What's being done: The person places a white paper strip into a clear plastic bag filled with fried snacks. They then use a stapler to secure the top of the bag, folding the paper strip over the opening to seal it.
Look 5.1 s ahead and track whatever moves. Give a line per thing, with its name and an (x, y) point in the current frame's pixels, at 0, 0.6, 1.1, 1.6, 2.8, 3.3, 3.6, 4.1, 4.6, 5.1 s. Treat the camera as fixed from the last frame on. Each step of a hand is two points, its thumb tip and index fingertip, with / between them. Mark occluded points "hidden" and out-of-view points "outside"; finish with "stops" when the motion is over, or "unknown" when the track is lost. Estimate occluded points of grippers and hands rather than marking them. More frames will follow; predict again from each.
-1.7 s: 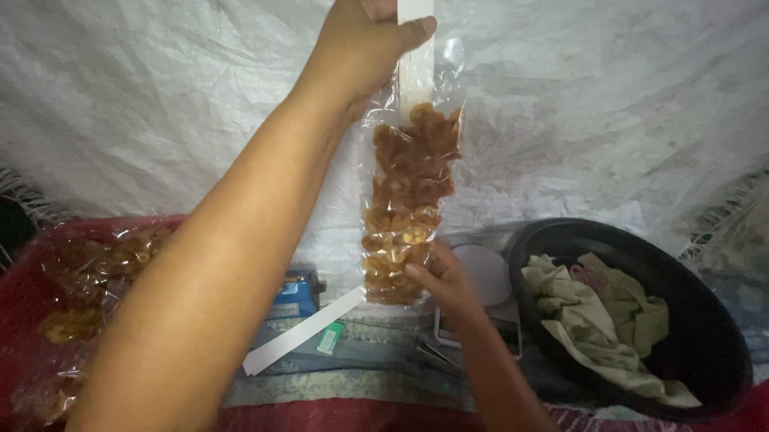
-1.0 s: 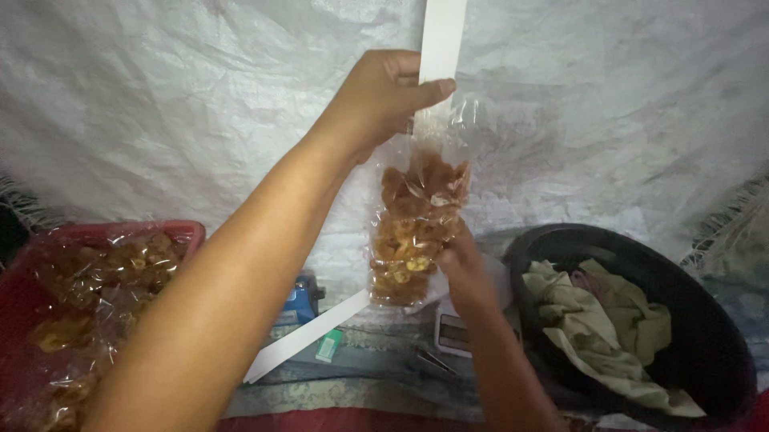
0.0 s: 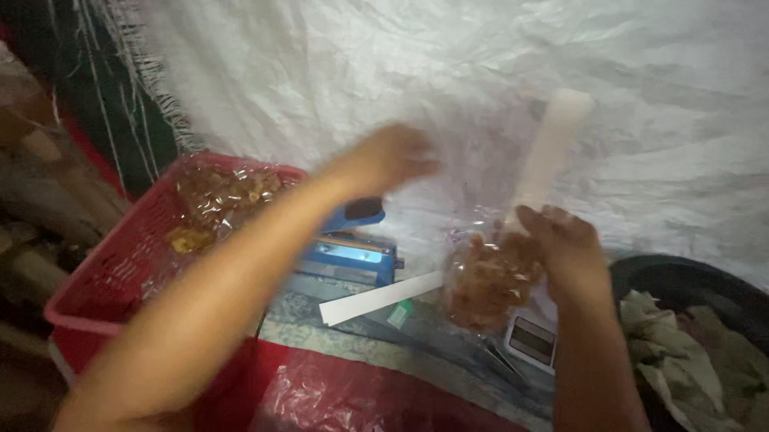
white paper strip: (548, 162) (567, 175) (528, 172) (541, 167) (536, 167) (533, 177) (532, 179) (540, 178) (532, 176) (529, 182)
bunch of clear snack bags: (487, 276) (491, 283) (498, 282) (486, 301) (487, 300) (490, 306) (488, 306) (484, 303) stops
small clear bag of fried snacks: hidden (231, 222) (475, 289) (510, 262) (510, 250) (507, 257) (505, 257) (503, 252) stops
left hand: (425, 171)/(425, 163) (223, 194)/(225, 196) (474, 223)/(476, 208) (530, 213)/(525, 212) (517, 208)/(520, 213) (506, 242)/(486, 230) (485, 225)/(480, 213) (498, 188)/(509, 195) (516, 206)/(512, 205) (511, 201)/(512, 201)
right hand: (526, 213)/(523, 219) (537, 225)/(537, 236) (508, 223)/(505, 238) (559, 217)/(557, 217) (541, 198)/(537, 203) (536, 200)/(534, 206) (534, 203)/(533, 209) (540, 205)/(537, 206) (539, 204)/(534, 203) (549, 218)/(544, 216)

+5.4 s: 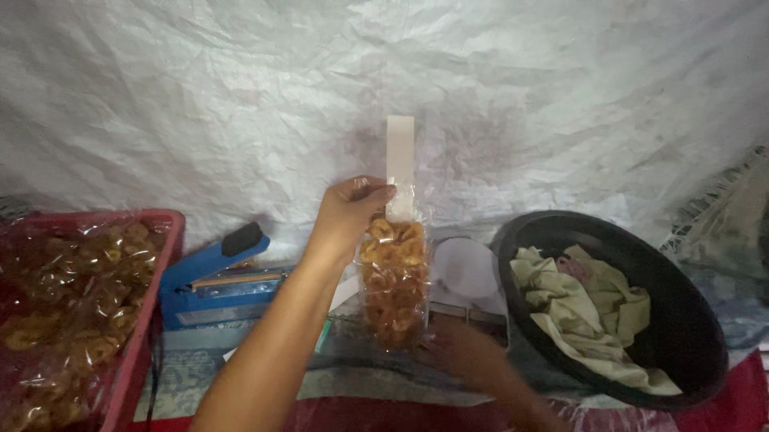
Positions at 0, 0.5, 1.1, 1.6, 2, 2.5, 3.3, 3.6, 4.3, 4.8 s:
white paper strip: (400, 166) (386, 132) (422, 176) (418, 191) (423, 199) (424, 204) (428, 205) (429, 208) (446, 217) (448, 218)
bunch of clear snack bags: (394, 302) (385, 280) (393, 313) (393, 316) (393, 320) (393, 323) (395, 324) stops
small clear bag of fried snacks: (394, 246) (381, 215) (403, 255) (400, 265) (402, 272) (401, 274) (402, 277) (404, 281) (410, 292) (412, 292)
small blue metal stapler: (442, 360) (460, 359) (452, 191) (437, 213) (440, 220) (440, 222) (445, 224) (445, 224) (443, 240) (442, 240)
left hand: (391, 190)/(392, 189) (375, 161)/(378, 161) (408, 201)/(408, 201) (404, 215)/(407, 212) (408, 221)/(411, 218) (410, 224)/(413, 221) (410, 228)/(414, 215) (410, 231)/(414, 215) (420, 247)/(420, 209) (424, 245)/(409, 203)
right hand: (421, 351)/(426, 334) (457, 359)/(457, 354) (432, 204)/(446, 182) (419, 229)/(429, 208) (421, 233)/(428, 220) (421, 237)/(431, 227) (426, 237)/(436, 227) (427, 241)/(430, 217) (428, 260)/(432, 236) (425, 262)/(433, 240)

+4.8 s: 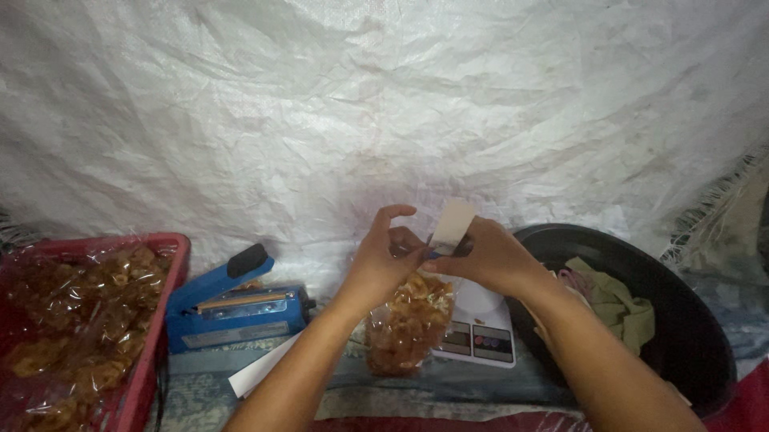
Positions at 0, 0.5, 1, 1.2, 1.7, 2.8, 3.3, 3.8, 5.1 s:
white paper strip: (451, 226) (453, 229) (448, 233) (449, 232) (455, 235) (438, 239) (442, 255) (456, 289) (458, 239)
bunch of clear snack bags: (405, 337) (408, 337) (406, 339) (408, 339) (408, 350) (406, 349) (406, 345) (420, 358) (428, 336)
small clear bag of fried snacks: (418, 300) (421, 298) (420, 301) (421, 301) (422, 312) (418, 314) (428, 322) (450, 340) (450, 312)
small blue metal stapler: (447, 250) (449, 249) (444, 247) (445, 251) (455, 245) (460, 235) (468, 241) (478, 256) (491, 260)
left hand: (428, 253)/(412, 212) (423, 254)/(410, 214) (420, 259)/(414, 221) (419, 260)/(417, 226) (427, 266)/(424, 241) (424, 259)/(423, 247) (427, 269)/(464, 281) (448, 280)/(471, 292) (452, 254)/(443, 261)
right hand: (430, 270)/(436, 248) (432, 270)/(439, 252) (428, 263)/(439, 244) (429, 274)/(440, 240) (443, 260)/(445, 235) (431, 246)/(446, 228) (440, 269)/(438, 241) (460, 296)/(457, 264) (462, 265)/(462, 261)

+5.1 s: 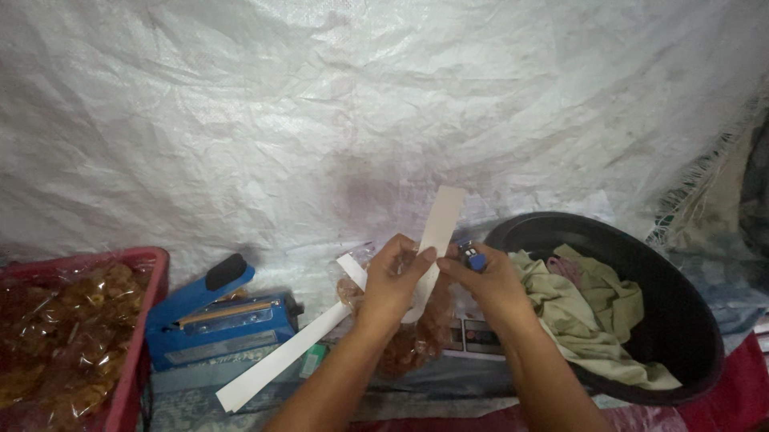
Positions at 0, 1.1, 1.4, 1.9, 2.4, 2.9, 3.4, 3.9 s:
white paper strip: (437, 238) (431, 237) (432, 239) (443, 255) stops
left hand: (431, 253)/(423, 261) (427, 255)/(421, 263) (427, 259)/(421, 267) (439, 278)/(439, 268) (440, 282)/(438, 282) stops

